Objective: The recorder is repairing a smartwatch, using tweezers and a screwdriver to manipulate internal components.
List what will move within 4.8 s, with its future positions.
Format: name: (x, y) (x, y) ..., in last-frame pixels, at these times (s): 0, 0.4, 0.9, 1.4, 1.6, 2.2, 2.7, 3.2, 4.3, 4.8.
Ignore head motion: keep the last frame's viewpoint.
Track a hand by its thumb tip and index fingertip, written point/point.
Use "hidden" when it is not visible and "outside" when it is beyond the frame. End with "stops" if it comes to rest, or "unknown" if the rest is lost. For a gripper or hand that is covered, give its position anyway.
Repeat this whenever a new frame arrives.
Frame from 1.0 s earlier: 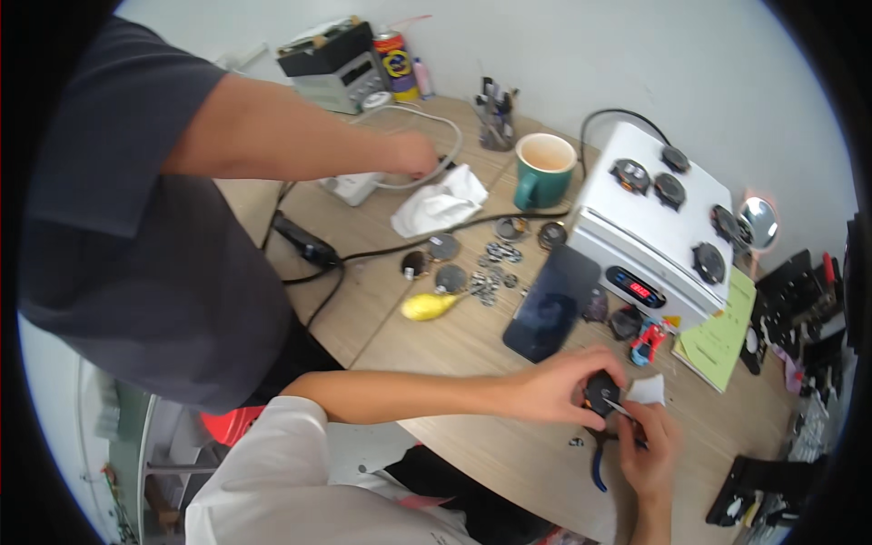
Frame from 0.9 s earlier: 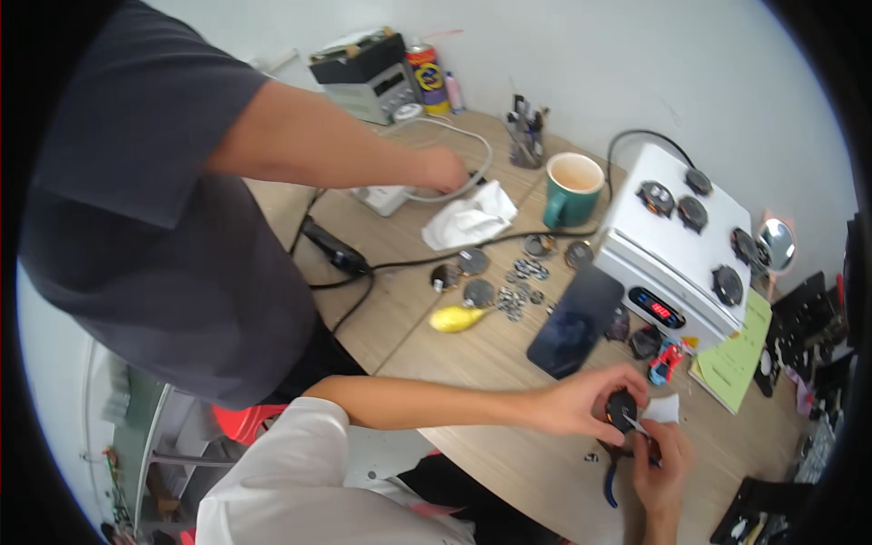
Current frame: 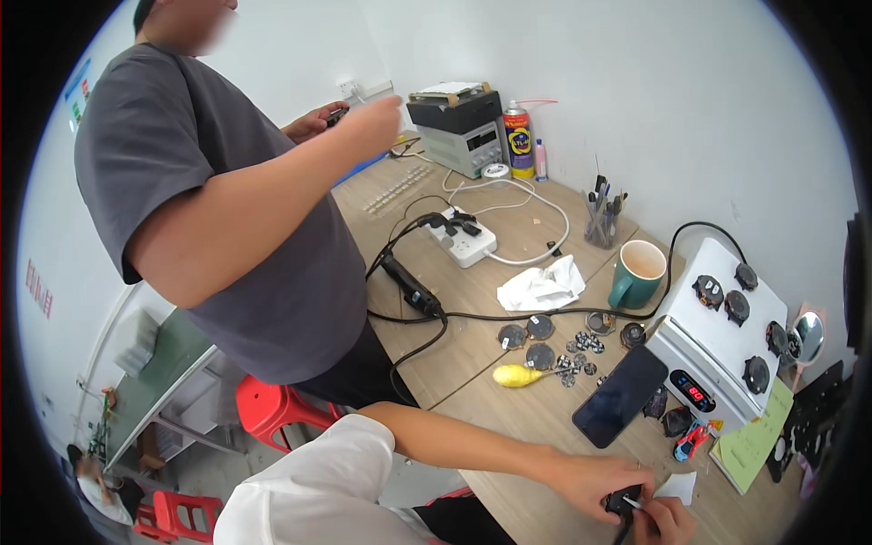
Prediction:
black round smartwatch body: (623, 500) (626, 495) (623, 494) (626, 510) (610, 498) (605, 502) (601, 502) (597, 502) (594, 504) (591, 507)
metal tweezers: (635, 505) (639, 508) (638, 508) (638, 520) (620, 507) (614, 516) (606, 513) (605, 513) (605, 513) (598, 517)
left hand: (611, 522)/(643, 497) (611, 521)/(647, 489) (610, 521)/(648, 488) (611, 534)/(655, 500) (600, 526)/(646, 489) (587, 533)/(647, 493) (582, 531)/(649, 493) (578, 521)/(647, 493) (574, 525)/(642, 496) (572, 526)/(643, 498)
right hand: (642, 511)/(649, 503) (641, 512)/(643, 502) (639, 513)/(645, 500) (640, 521)/(642, 513) (627, 516)/(633, 504) (619, 524)/(627, 513) (613, 527)/(621, 513) (613, 526)/(619, 513) (615, 524)/(621, 511) (609, 529)/(614, 517)

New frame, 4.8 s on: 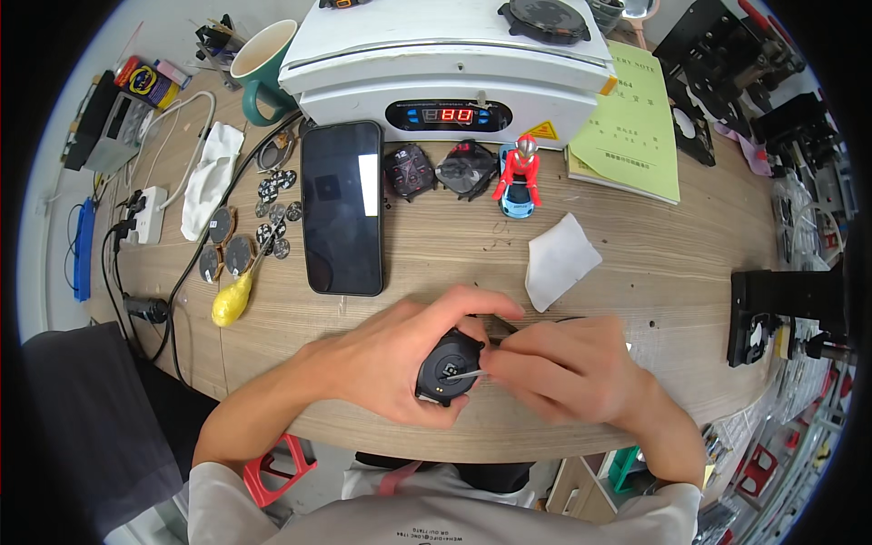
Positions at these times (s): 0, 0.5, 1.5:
black round smartwatch body: (450, 368) (458, 353) (478, 331)
metal tweezers: (473, 373) (485, 359) (508, 331)
left hand: (458, 398)/(514, 308) (467, 392)/(518, 298) (501, 371)/(537, 283)
right hand: (509, 368)/(491, 363) (507, 358)/(500, 355) (527, 331)/(518, 320)

